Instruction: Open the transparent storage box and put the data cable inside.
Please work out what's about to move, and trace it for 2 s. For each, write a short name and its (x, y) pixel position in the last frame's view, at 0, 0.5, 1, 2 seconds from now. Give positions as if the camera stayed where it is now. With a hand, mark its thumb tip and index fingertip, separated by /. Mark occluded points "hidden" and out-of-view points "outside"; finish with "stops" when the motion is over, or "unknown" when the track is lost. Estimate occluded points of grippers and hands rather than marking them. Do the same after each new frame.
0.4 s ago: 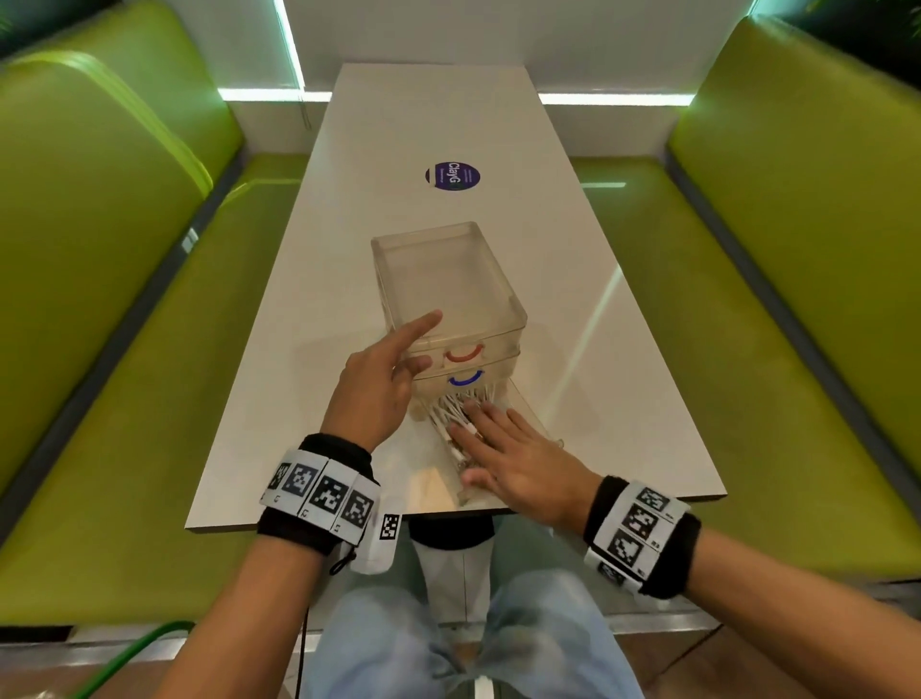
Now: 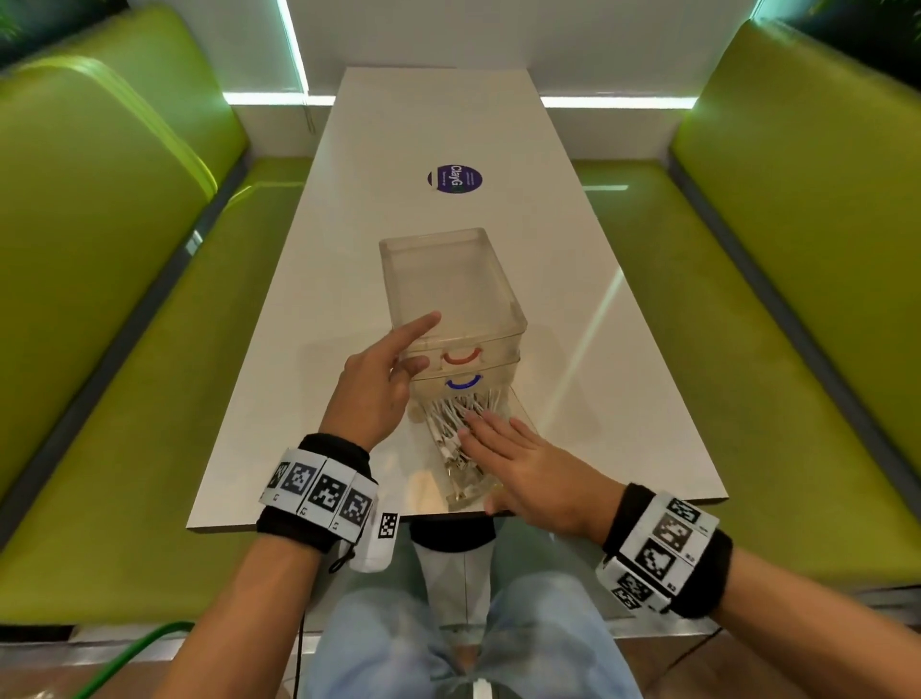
clear drawer with yellow handle: (472, 450) (445, 443) (442, 422) (451, 406)
bundle of white data cable: (456, 422) (441, 421) (433, 411) hidden
left hand: (409, 359)/(436, 315) (410, 360)/(436, 316) (411, 359)/(436, 316) (399, 373)/(357, 318)
right hand: (477, 494)/(461, 425) (481, 472)/(465, 462) (478, 444)/(468, 437) (543, 312)/(483, 294)

